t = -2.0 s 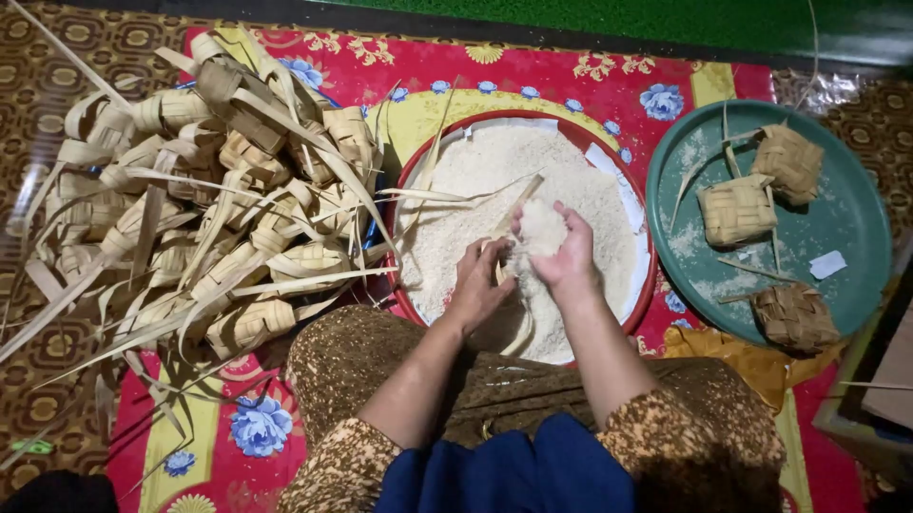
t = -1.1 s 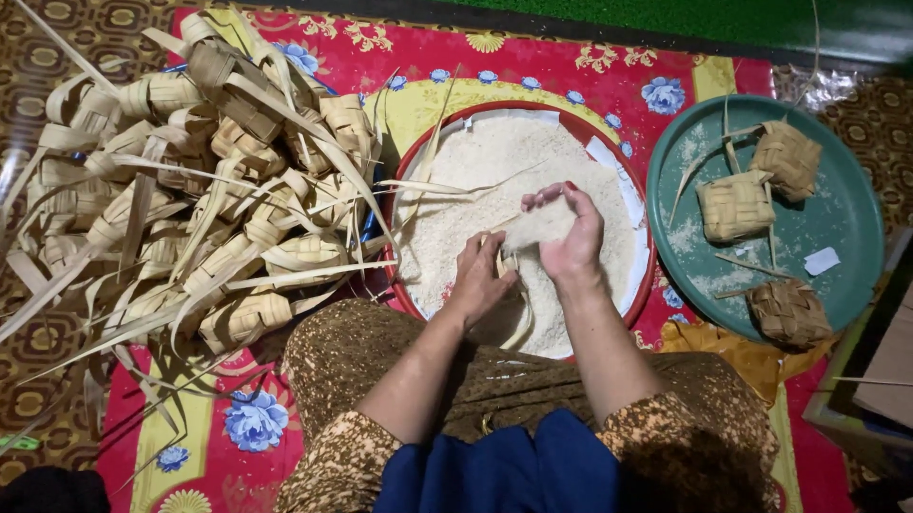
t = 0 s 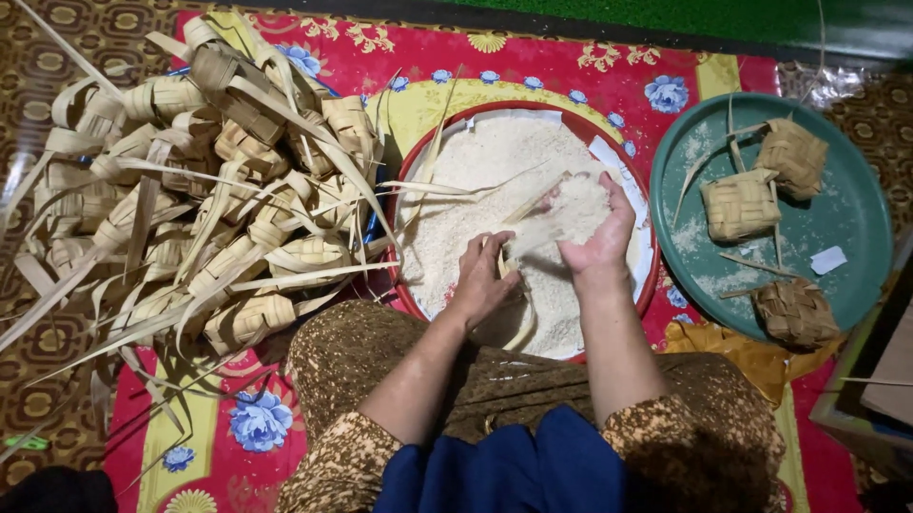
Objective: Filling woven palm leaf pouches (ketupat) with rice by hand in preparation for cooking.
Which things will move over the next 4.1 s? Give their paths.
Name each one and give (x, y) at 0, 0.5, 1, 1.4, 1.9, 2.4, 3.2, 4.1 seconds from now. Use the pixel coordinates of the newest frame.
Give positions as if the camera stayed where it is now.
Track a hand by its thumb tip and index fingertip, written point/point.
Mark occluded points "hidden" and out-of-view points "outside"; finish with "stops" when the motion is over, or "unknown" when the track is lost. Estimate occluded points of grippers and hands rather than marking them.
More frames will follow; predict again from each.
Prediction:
right hand: (607, 175)/(586, 173) (605, 168)/(583, 179) (621, 227)/(602, 246) (607, 215)/(581, 207) (606, 158)/(584, 166) (608, 169)/(579, 172) (593, 198)/(585, 183) (640, 192)/(610, 188)

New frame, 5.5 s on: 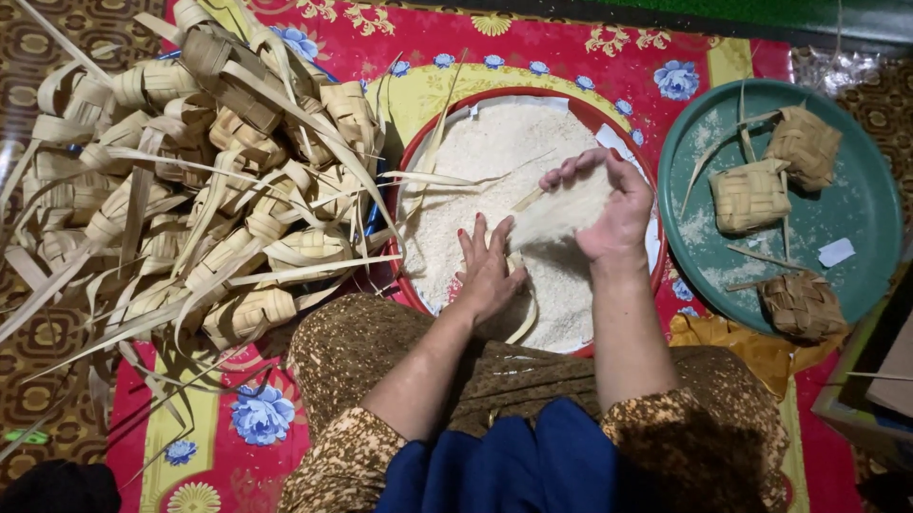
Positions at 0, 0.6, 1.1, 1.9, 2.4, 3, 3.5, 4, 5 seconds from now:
left hand: (524, 270)/(512, 219) (524, 272)/(511, 219) (523, 272)/(508, 220) (523, 277)/(506, 222) (523, 262)/(520, 218) (531, 279)/(512, 215) (529, 270)/(511, 215) (510, 255)/(506, 224) (510, 262)/(500, 223)
right hand: (615, 149)/(586, 161) (582, 221)/(567, 228) (603, 170)/(577, 170) (511, 256)/(518, 254) (519, 237)/(515, 233) (604, 244)/(598, 236) (516, 268)/(510, 262) (516, 260)/(503, 250) (544, 163)/(570, 130)

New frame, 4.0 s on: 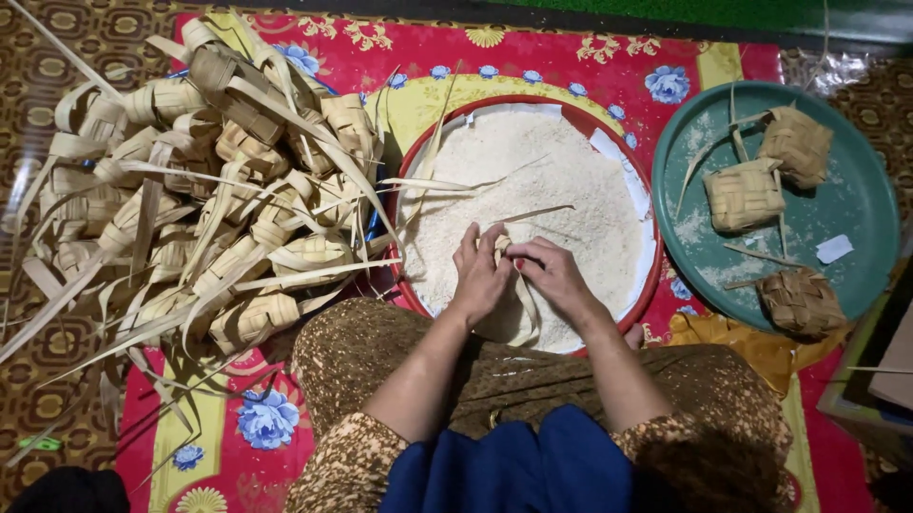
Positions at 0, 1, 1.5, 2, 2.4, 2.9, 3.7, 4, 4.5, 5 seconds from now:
right hand: (516, 264)/(503, 254) (541, 168)/(567, 136) (520, 232)/(504, 208) (501, 202)/(498, 189) (512, 191)/(498, 185) (522, 264)/(506, 238) (507, 235)/(503, 234) (611, 202)/(607, 202) (581, 221)/(565, 214) (593, 160)/(574, 175)

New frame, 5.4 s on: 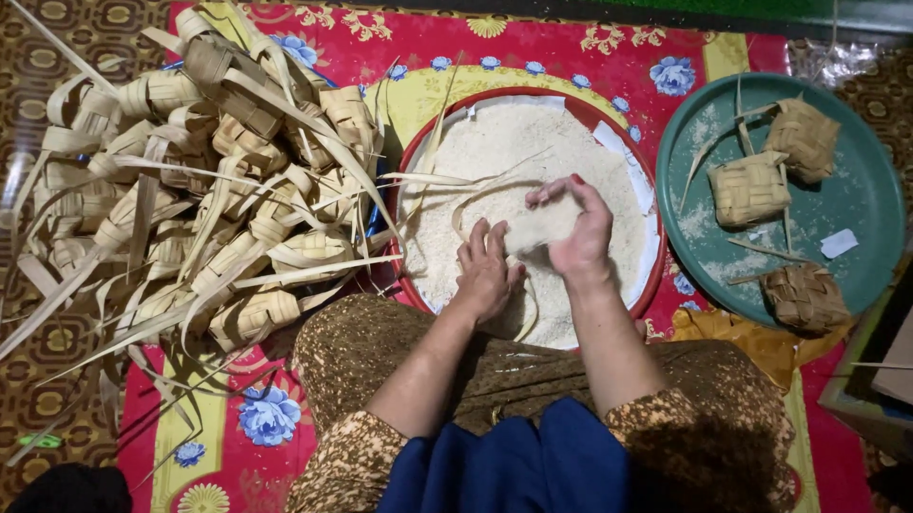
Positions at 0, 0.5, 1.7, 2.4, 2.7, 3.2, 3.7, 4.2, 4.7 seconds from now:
woven palm leaf pouch: (509, 284) (512, 284) (507, 286) (511, 286) (511, 285) (509, 283) (510, 287) (507, 275) (521, 256)
left hand: (519, 265)/(503, 227) (521, 265)/(507, 227) (521, 267)/(504, 226) (525, 268)/(511, 229) (522, 268)/(509, 229) (523, 268)/(509, 228) (514, 291)/(513, 237) (509, 292)/(512, 228) (517, 297)/(511, 215)
right hand: (579, 177)/(557, 188) (588, 228)/(579, 226) (591, 178)/(555, 185) (576, 218)/(563, 221) (599, 179)/(582, 179) (529, 248)/(525, 246) (503, 282)/(507, 268) (506, 264)/(509, 250) (518, 258)/(538, 241)

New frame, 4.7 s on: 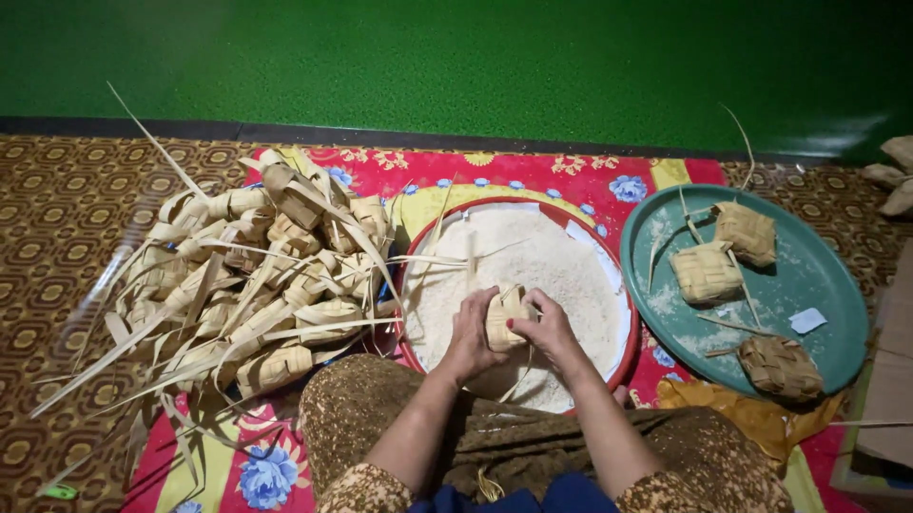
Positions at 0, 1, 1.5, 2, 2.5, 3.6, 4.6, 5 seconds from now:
woven palm leaf pouch: (508, 322) (502, 312) (501, 310) (504, 310) (506, 308) (513, 298) stops
left hand: (507, 360)/(498, 288) (513, 346)/(491, 289) (512, 341)/(495, 290) (514, 344)/(492, 280) (512, 334)/(497, 289) (524, 333)/(489, 280) (535, 330)/(495, 278) (535, 328)/(498, 275)
right hand: (505, 323)/(522, 310) (493, 327)/(508, 302) (491, 325)/(511, 298) (496, 319)/(513, 298) (494, 321)/(511, 289) (517, 298)/(529, 276) (542, 292)/(523, 302) (538, 287)/(517, 299)

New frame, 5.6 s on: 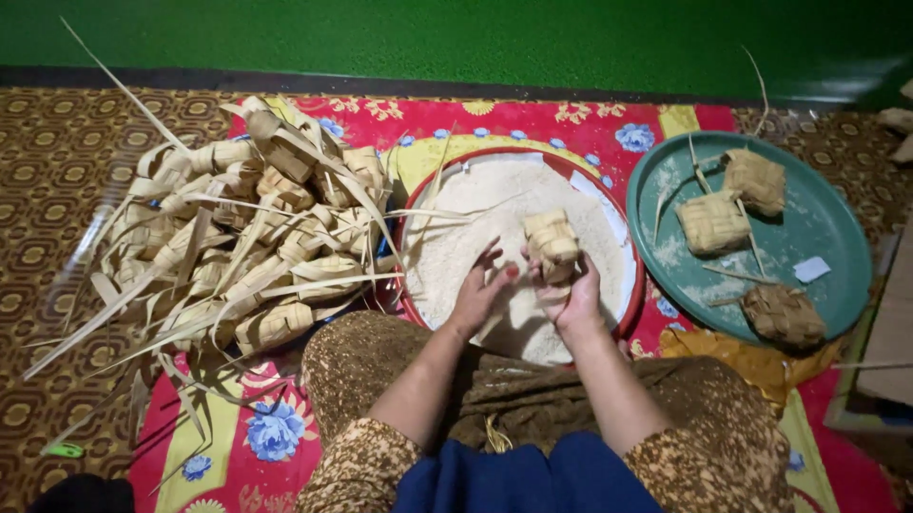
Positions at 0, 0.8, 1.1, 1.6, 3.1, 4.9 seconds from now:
woven palm leaf pouch: (551, 242) (552, 228) (518, 244) (490, 256) (471, 257) (471, 257)
left hand: (519, 269)/(502, 238) (509, 303)/(511, 289) (498, 302)/(505, 299) (499, 305)/(495, 308) (439, 404)/(451, 393) (557, 432)/(585, 397)
right hand: (578, 241)/(552, 240) (563, 219)/(585, 209) (519, 231)/(541, 214) (552, 263)/(560, 213) (695, 339)/(679, 325) unknown

